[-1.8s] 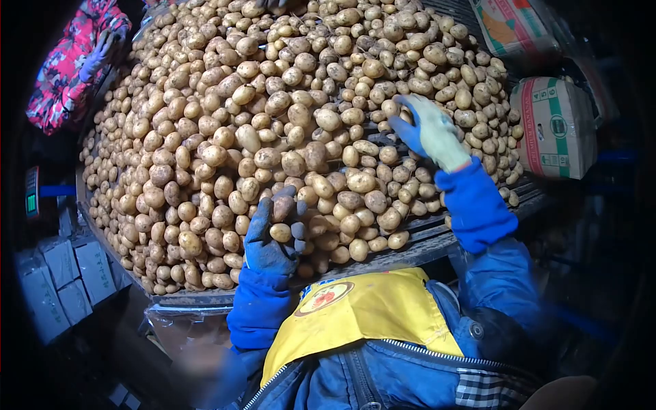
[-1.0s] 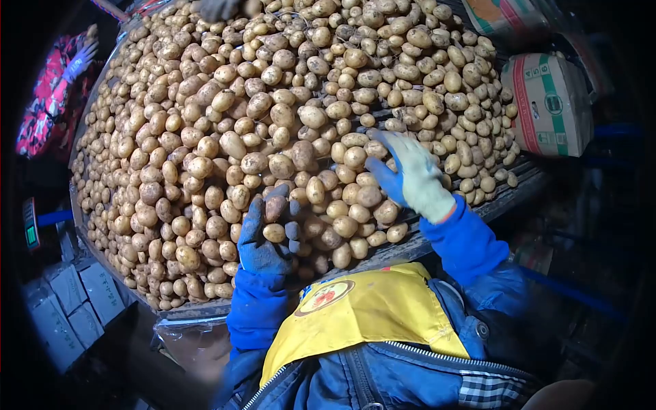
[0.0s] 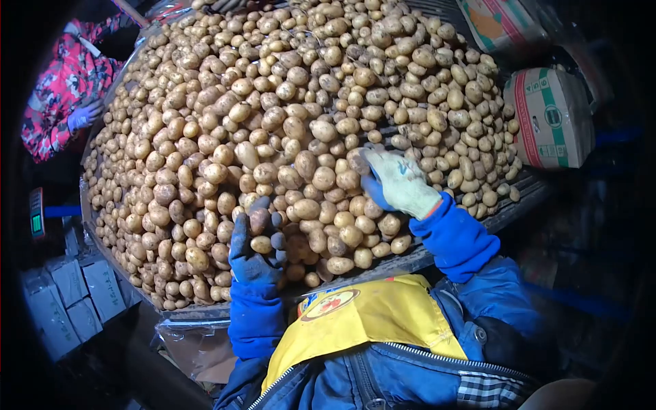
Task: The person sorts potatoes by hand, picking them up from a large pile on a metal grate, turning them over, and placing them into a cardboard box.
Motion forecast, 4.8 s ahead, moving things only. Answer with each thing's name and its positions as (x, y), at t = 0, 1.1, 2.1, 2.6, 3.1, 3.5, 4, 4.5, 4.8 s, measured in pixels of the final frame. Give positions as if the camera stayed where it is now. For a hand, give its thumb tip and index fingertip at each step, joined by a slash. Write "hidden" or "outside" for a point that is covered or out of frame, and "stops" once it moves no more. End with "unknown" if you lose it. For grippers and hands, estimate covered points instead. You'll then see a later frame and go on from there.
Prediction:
dark reddish potato: (259, 220) (249, 231) (252, 237) (266, 235) (265, 233) (266, 231) (260, 230) (252, 229) (251, 241)
small oval yellow potato: (261, 244) (255, 255) (257, 261) (270, 259) (269, 256) (270, 254) (267, 251) (261, 247) (259, 263)
left hand: (234, 217)/(262, 200) (222, 231)/(250, 207) (230, 239)/(254, 216) (240, 234)/(263, 212) (240, 232)/(262, 212) (243, 229)/(267, 211) (238, 233)/(257, 210) (227, 228)/(256, 205) (226, 242)/(257, 221)
right hand: (366, 178)/(365, 154) (364, 171)/(365, 147) (369, 179)/(369, 141) (366, 176)/(380, 139) (364, 154)/(364, 127) (367, 152)/(364, 134) (361, 155)/(358, 134) (291, 221)/(277, 184) (293, 226)/(281, 192)

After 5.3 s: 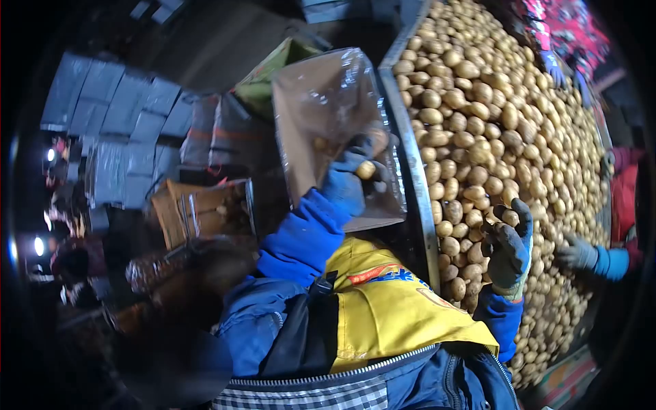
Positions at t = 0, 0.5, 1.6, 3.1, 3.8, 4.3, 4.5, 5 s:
small oval yellow potato: (365, 169) (199, 162) hidden hidden hidden hidden hidden hidden
handful of small potatoes: (507, 217) (483, 200) (498, 232) (263, 63) hidden hidden hidden hidden
heap of large potatoes: (474, 225) (474, 225) (474, 225) (474, 225) (474, 225) (510, 263) (533, 242) (576, 189)
left hand: (359, 153)/(375, 138) (184, 151)/(191, 145) (507, 201)/(520, 221) (244, 49)/(264, 47) (508, 207)/(513, 190) (451, 290)/(477, 305) (469, 270)/(496, 280) (526, 179)/(548, 172)
right hand: (507, 228)/(513, 200) (484, 213)/(489, 182) (535, 259)/(548, 250) (532, 235)/(536, 225) (514, 309)/(534, 307) (459, 308)/(497, 287) (488, 279)/(519, 257) (532, 212)/(560, 195)

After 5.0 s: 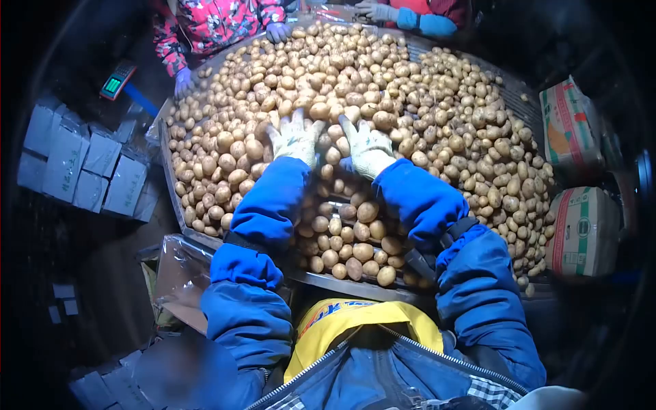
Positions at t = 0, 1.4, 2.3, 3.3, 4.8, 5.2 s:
heap of large potatoes: (330, 108) (322, 98) (309, 98) (327, 123) (334, 130) (334, 130)
left hand: (313, 155)/(318, 125) (287, 100)/(271, 81) (325, 147)/(330, 119) (370, 185)/(372, 167) (382, 196)/(387, 199) (364, 190)/(381, 205)
right hand: (346, 160)/(345, 119) (356, 98)/(367, 65) (333, 112)/(337, 70) (356, 233)/(359, 222) (395, 218)/(406, 211) (407, 184)/(422, 158)

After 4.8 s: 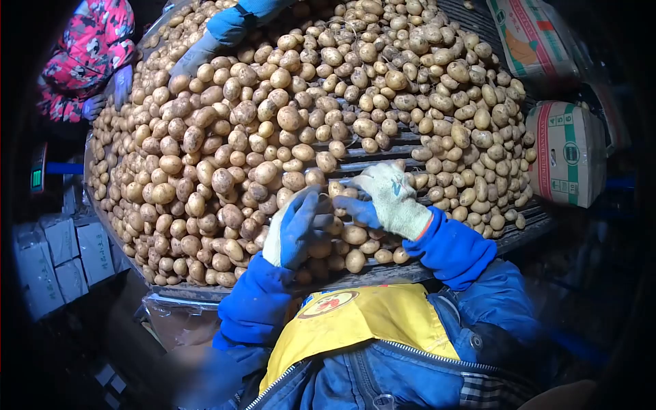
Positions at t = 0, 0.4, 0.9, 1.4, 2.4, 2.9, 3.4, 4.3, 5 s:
pair of small potatoes: hidden hidden hidden hidden hidden (312, 211) (299, 227) (319, 210) (312, 215)
left hand: (312, 196)/(323, 187) (289, 192)/(318, 198) (283, 192)/(312, 199) (288, 181)/(319, 175) (287, 181)/(311, 169) (296, 186)/(313, 168) (297, 204)/(310, 186) (309, 183)/(328, 174) (298, 189)/(319, 180)
right hand: (340, 209)/(352, 191) (344, 155)/(355, 116) (366, 129)/(365, 107) (344, 149)/(346, 132) (343, 101)/(347, 87) (345, 138)/(353, 107) (390, 124)/(388, 110) (360, 99)/(366, 91) (384, 130)/(383, 108)

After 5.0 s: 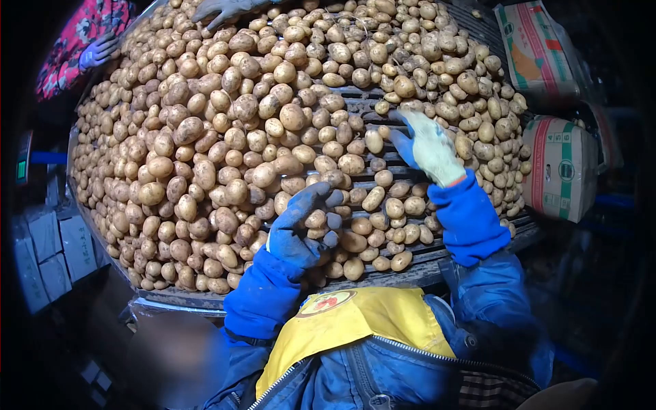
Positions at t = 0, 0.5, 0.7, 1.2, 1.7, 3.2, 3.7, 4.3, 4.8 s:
pair of small potatoes: (316, 223) (319, 225) (315, 227) (326, 220) (282, 219) hidden hidden hidden hidden
small golden potato: hidden hidden (371, 103) (372, 150) (356, 177) (272, 268) (318, 262) (298, 264) (349, 245)
left hand: (303, 196)/(325, 186) (308, 198)/(329, 188) (301, 198)/(324, 188) (308, 188)/(332, 181) (250, 196)/(292, 188) (245, 243)/(271, 223) (320, 246)/(330, 230) (292, 243)/(312, 238) (341, 228)/(362, 219)
right hand: (392, 136)/(392, 113) (377, 122)/(367, 93) (376, 117)/(367, 92) (380, 162)/(370, 133) (372, 165)/(339, 154) (299, 273)/(292, 230) (352, 206)/(381, 167) (433, 219)/(437, 209) (393, 223)/(400, 203)

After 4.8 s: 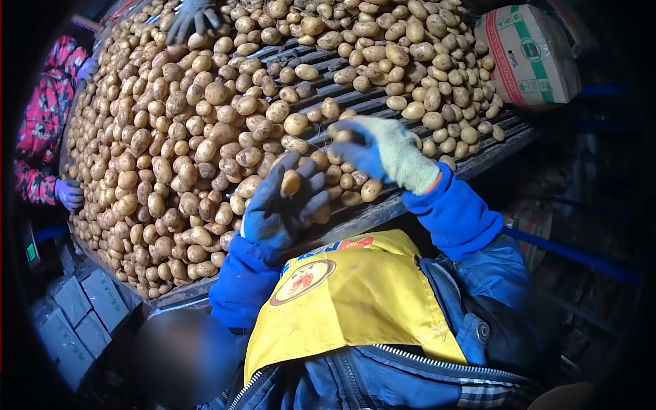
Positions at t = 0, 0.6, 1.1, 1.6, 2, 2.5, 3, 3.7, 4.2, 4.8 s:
small golden potato: (290, 182) (267, 195) (265, 201) (260, 204) (262, 202) (264, 193) (252, 184) (244, 214) (230, 226) (250, 230)
handful of small tan potatoes: hidden hidden hidden hidden (351, 174) (264, 174) (232, 184) (229, 189) (219, 204) (234, 219)
pale oval potato: hidden hidden hidden hidden hidden hidden (312, 107) (277, 148) (243, 193) (234, 199)
left hand: (270, 166)/(298, 154) (233, 181)/(260, 169) (228, 188)/(255, 173) (226, 190)/(251, 179) (228, 190)/(254, 178) (243, 159)/(278, 143) (210, 171)/(237, 145) (214, 191)/(220, 161) (187, 210)/(202, 178) (219, 199)/(241, 182)
right hand: (331, 147)/(337, 128) (372, 136)/(370, 119) (348, 194)/(343, 163) (351, 189)/(353, 176) (348, 187)/(354, 173) (274, 193)/(272, 157) (313, 120)/(308, 100) (261, 207)/(231, 168) (253, 218)/(234, 180) (239, 225)/(223, 196)

